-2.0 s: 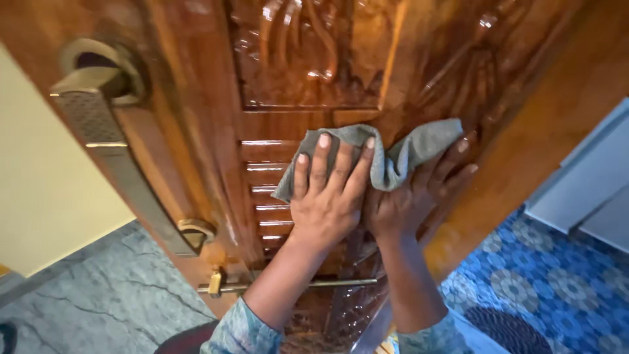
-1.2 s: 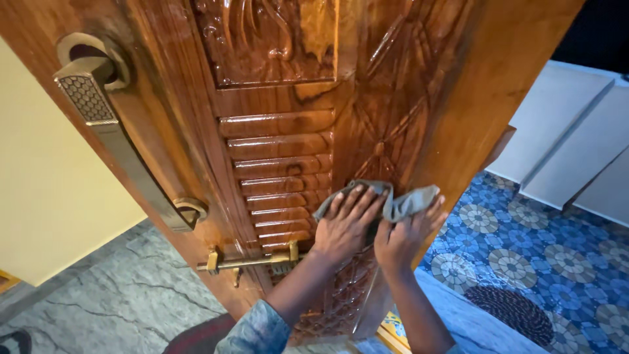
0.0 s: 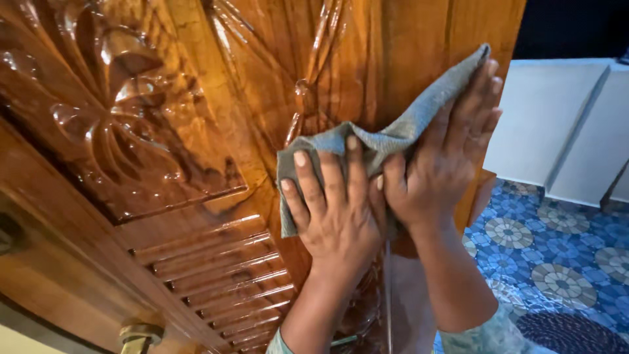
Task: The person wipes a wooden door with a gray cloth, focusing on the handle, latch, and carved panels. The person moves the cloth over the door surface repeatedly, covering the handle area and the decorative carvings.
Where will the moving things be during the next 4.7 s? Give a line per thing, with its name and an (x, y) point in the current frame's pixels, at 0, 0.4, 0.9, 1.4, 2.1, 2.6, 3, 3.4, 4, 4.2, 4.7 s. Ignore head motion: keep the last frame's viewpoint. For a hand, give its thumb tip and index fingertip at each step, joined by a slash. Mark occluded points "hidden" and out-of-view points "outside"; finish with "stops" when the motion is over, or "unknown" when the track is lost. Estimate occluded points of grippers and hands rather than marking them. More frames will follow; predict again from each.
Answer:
gray cloth: (378, 143) (395, 179) (403, 214) (398, 249) (404, 275) (409, 243) (401, 189) (399, 193) (398, 248) (398, 262) (369, 248)
left hand: (374, 180)/(349, 143) (388, 207)/(374, 175) (399, 239)/(393, 212) (399, 278)/(398, 248) (402, 306)/(399, 275) (406, 272)/(392, 237) (390, 231)/(382, 201) (386, 232)/(383, 207) (387, 282)/(386, 257) (387, 298)/(384, 270) (361, 265)/(328, 239)
right hand: (398, 139)/(452, 84) (401, 168)/(469, 125) (413, 211)/(442, 187) (415, 254)/(435, 236) (416, 284)/(427, 271) (431, 240)/(464, 212) (403, 192)/(425, 154) (398, 197)/(420, 163) (403, 250)/(418, 223) (402, 266)/(416, 241) (372, 258)/(399, 220)

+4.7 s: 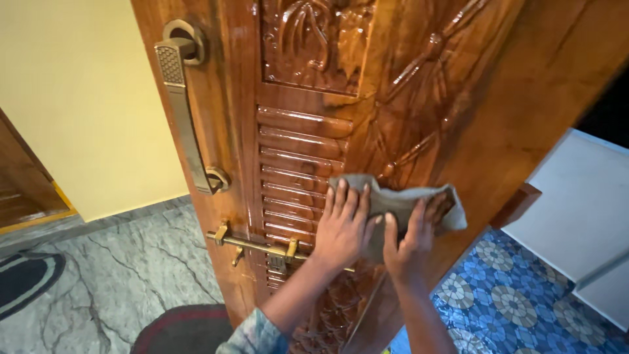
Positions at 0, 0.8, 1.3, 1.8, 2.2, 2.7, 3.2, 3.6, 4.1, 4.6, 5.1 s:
gray cloth: (391, 206) (350, 212) (324, 236) (288, 202) (287, 186) (278, 176) (292, 206) (277, 234) (309, 147) (328, 138) (324, 203)
left hand: (378, 218)/(363, 186) (338, 233)/(326, 209) (316, 263)/(299, 234) (287, 213)/(264, 190) (293, 188)/(283, 154) (282, 167)/(264, 134) (282, 208)/(277, 184) (267, 241)/(260, 213) (291, 159)/(280, 121) (314, 154)/(301, 123) (308, 216)/(301, 190)
right hand: (389, 216)/(425, 195) (345, 223)/(356, 202) (324, 254)/(336, 235) (301, 210)/(333, 181) (290, 216)/(312, 197) (279, 215)/(293, 200) (280, 228)/(291, 212) (271, 248)/(287, 232) (304, 161)/(326, 139) (324, 148)/(348, 130) (314, 207)/(332, 193)

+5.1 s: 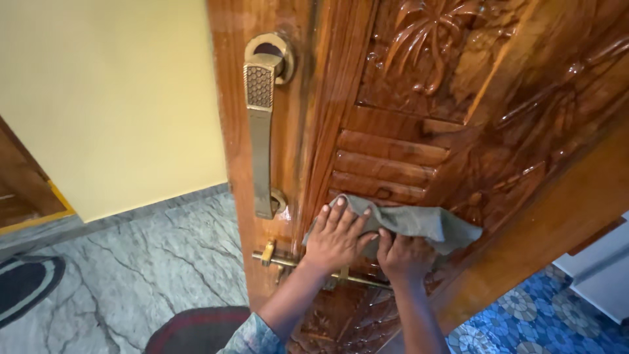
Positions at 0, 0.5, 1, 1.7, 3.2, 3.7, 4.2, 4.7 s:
gray cloth: (393, 222) (388, 240) (488, 183) (487, 207) (355, 160) (345, 215) (321, 243) (264, 168)
left hand: (375, 236)/(366, 207) (368, 252)/(362, 219) (437, 194)/(449, 156) (441, 229)/(456, 204) (337, 167)/(303, 139) (326, 223)/(318, 205) (299, 261)/(292, 240) (276, 197)/(222, 159)
right hand: (383, 227)/(403, 212) (382, 255)/(410, 240) (465, 176)/(524, 161) (471, 206)/(497, 185) (346, 170)/(370, 143) (327, 221)/(336, 204) (303, 258)/(309, 238) (294, 180)/(322, 145)

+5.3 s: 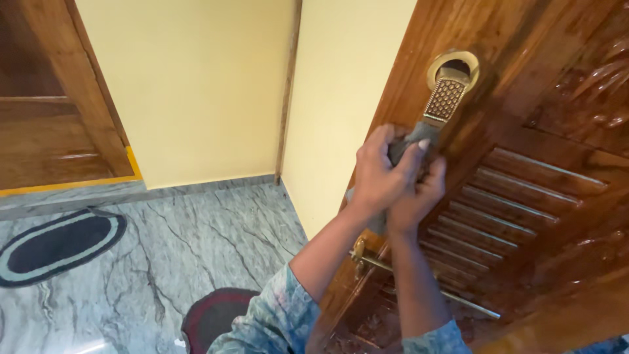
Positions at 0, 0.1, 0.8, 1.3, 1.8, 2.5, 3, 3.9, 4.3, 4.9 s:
gray cloth: (408, 148) (403, 158) (382, 204) (394, 208) (488, 106) (408, 92) (388, 155) (386, 241) (392, 187) (391, 201)
left hand: (420, 144)/(405, 139) (413, 154)/(403, 147) (384, 207)/(381, 191) (386, 230)/(378, 196) (421, 174)/(408, 112) (401, 141)/(403, 113) (359, 209)/(369, 187) (362, 248)/(353, 216) (374, 214)/(371, 184) (372, 224)/(379, 194)
right hand: (411, 153)/(416, 147) (407, 164)/(412, 160) (381, 214)/(399, 205) (412, 222)/(418, 215) (512, 108)/(559, 105) (415, 67)/(429, 25) (359, 168)/(375, 136) (408, 259)/(409, 245) (401, 183)/(405, 168) (387, 207)/(411, 194)

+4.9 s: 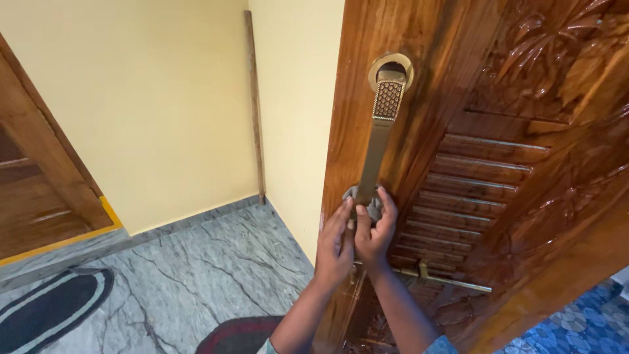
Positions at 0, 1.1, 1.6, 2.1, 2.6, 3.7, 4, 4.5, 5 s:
gray cloth: (362, 202) (410, 100) (394, 134) (363, 210) (373, 256) (341, 249) (353, 257) (346, 249) (379, 250)
left hand: (349, 228)/(349, 198) (408, 120)/(409, 97) (393, 173)/(400, 146) (357, 234)/(366, 215) (338, 265)/(352, 250) (326, 250)/(329, 237) (329, 258)/(339, 243) (319, 256)/(329, 240) (359, 266)/(367, 247)
right hand: (360, 209)/(380, 191) (413, 230)/(432, 211) (382, 227)/(398, 209) (364, 257)/(379, 237) (362, 285)/(381, 257) (353, 259)/(345, 242) (364, 273)/(362, 253) (356, 262)/(359, 240) (399, 267)/(397, 250)

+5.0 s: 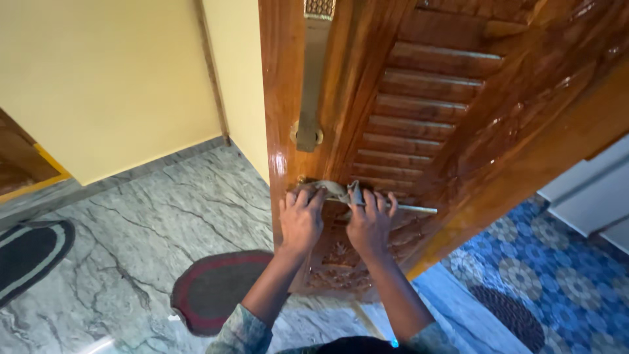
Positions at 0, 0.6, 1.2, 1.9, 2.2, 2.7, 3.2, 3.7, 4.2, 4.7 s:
gray cloth: (334, 191) (394, 195) (435, 206) (407, 202) (389, 199) (390, 209) (413, 216) (371, 215) (421, 223) (383, 220)
left hand: (315, 208)/(323, 189) (377, 209)/(383, 194) (421, 223)/(435, 198) (402, 212)/(409, 194) (389, 215)/(397, 196) (393, 228)/(398, 213) (402, 238)/(404, 227) (357, 240)/(359, 234) (411, 228)/(411, 226) (363, 261)/(359, 253)
right hand: (355, 206)/(352, 189) (413, 211)/(411, 193) (440, 222)/(449, 212) (398, 216)/(398, 213) (377, 223)/(376, 217) (397, 230)/(400, 227) (414, 229)/(415, 225) (379, 216)/(378, 211) (425, 246)/(426, 237) (389, 219)/(391, 217)

